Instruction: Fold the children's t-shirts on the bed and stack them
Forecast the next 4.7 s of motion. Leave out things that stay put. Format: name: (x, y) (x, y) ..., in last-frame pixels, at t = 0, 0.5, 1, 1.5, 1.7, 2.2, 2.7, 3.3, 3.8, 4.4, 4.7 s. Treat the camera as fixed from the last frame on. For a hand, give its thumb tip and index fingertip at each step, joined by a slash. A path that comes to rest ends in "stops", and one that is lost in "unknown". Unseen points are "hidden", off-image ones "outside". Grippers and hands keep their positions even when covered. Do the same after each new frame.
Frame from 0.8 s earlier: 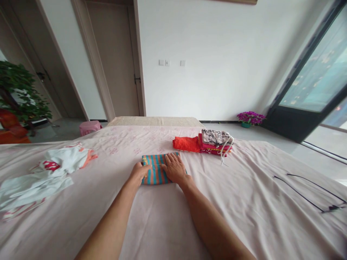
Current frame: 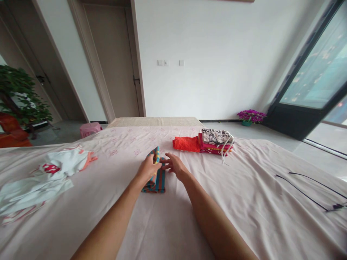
teal and orange striped t-shirt: (156, 176) (157, 168) (158, 174) (158, 173) (136, 157) (131, 169) (133, 169) (136, 168) (133, 171) (134, 170) (135, 170)
right hand: (168, 154)/(164, 155) (167, 159)/(167, 151) (166, 160)/(165, 155) (173, 159)/(171, 153) (175, 159)/(171, 153) (170, 159)/(166, 154) (146, 157)/(148, 157) (153, 157)/(153, 155) (132, 167)/(132, 162) (141, 165)/(142, 159) (143, 159)/(141, 158)

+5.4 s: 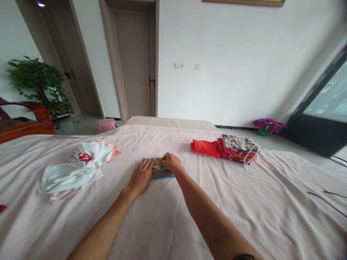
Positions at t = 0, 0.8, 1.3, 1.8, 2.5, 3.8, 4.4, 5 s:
teal and orange striped t-shirt: (158, 168) (158, 168) (159, 167) (160, 169) (203, 126) (205, 144) stops
white t-shirt with red print: (77, 168) (77, 168) (77, 168) (77, 168) (77, 168) (77, 168) (74, 169) (121, 166)
left hand: (151, 170)/(154, 162) (150, 170)/(150, 160) (147, 167)/(144, 165) (154, 165)/(155, 163) (151, 169)/(148, 162) (151, 172)/(154, 166) (102, 159)/(100, 152) (149, 166)/(151, 164)
right hand: (164, 161)/(163, 159) (163, 161)/(163, 157) (171, 165)/(173, 157) (168, 184)/(165, 162) (207, 134)/(201, 124) (199, 149)/(198, 142) (186, 169)/(185, 162) (189, 169)/(186, 163)

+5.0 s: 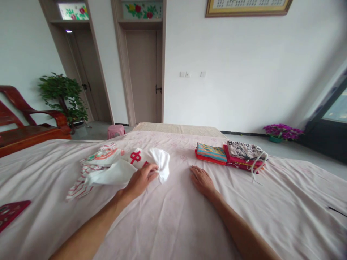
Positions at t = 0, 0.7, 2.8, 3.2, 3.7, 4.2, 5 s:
white t-shirt with red print: (127, 170) (148, 174) (160, 116) (161, 162) (160, 168) (160, 171) (159, 172)
left hand: (153, 170)/(155, 168) (127, 172)/(128, 170) unknown
right hand: (192, 175)/(190, 169) (190, 175)/(188, 171) (193, 120)/(194, 119) (197, 172)/(193, 167) (205, 180)/(203, 179) (196, 180)/(191, 173) (189, 193)/(182, 190)

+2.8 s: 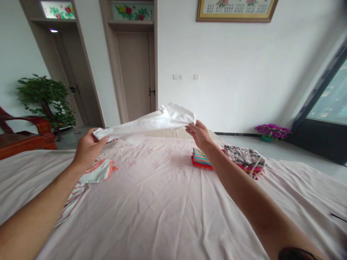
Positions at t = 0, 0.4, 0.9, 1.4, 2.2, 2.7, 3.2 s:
white t-shirt with red print: (152, 123) (155, 173) (153, 181) (153, 184) (152, 186) (153, 188) (155, 189)
right hand: (189, 126)/(189, 125) (194, 182)/(190, 176) (204, 192)/(201, 192) (193, 193)/(188, 184) (187, 212)/(179, 209) (208, 234)/(192, 235) (177, 190)/(171, 183)

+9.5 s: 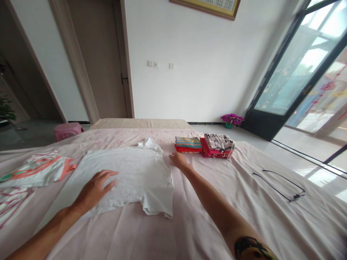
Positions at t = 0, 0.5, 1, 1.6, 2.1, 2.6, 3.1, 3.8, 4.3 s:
white t-shirt with red print: (122, 178) (120, 177) (133, 174) (135, 175) (135, 178) (133, 179) stops
left hand: (114, 181)/(116, 173) (160, 189)/(160, 192) (146, 180)/(151, 179) (110, 196)/(110, 181) (111, 197)/(112, 187) (103, 213)/(112, 207) (123, 181)/(124, 186) (109, 165)/(105, 159) (138, 182)/(136, 170)
right hand: (171, 156)/(172, 159) (162, 145)/(163, 145) (176, 155)/(178, 159) (182, 166)/(183, 165) (185, 172)/(184, 169) (190, 209)/(179, 211) (169, 176)/(165, 175) (162, 161)/(164, 153) (150, 177)/(153, 165)

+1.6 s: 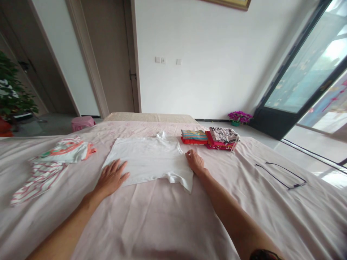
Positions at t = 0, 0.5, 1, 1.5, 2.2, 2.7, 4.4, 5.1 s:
left hand: (127, 174)/(126, 163) (128, 174)/(129, 167) (123, 184)/(131, 181) (138, 161)/(139, 166) (124, 151)/(120, 146) (150, 165)/(147, 156) (131, 150)/(129, 144) (148, 145)/(148, 140)
right hand: (188, 154)/(189, 154) (191, 158)/(190, 156) (195, 186)/(186, 188) (177, 159)/(173, 159) (169, 150)/(171, 144) (159, 162)/(162, 153) unknown

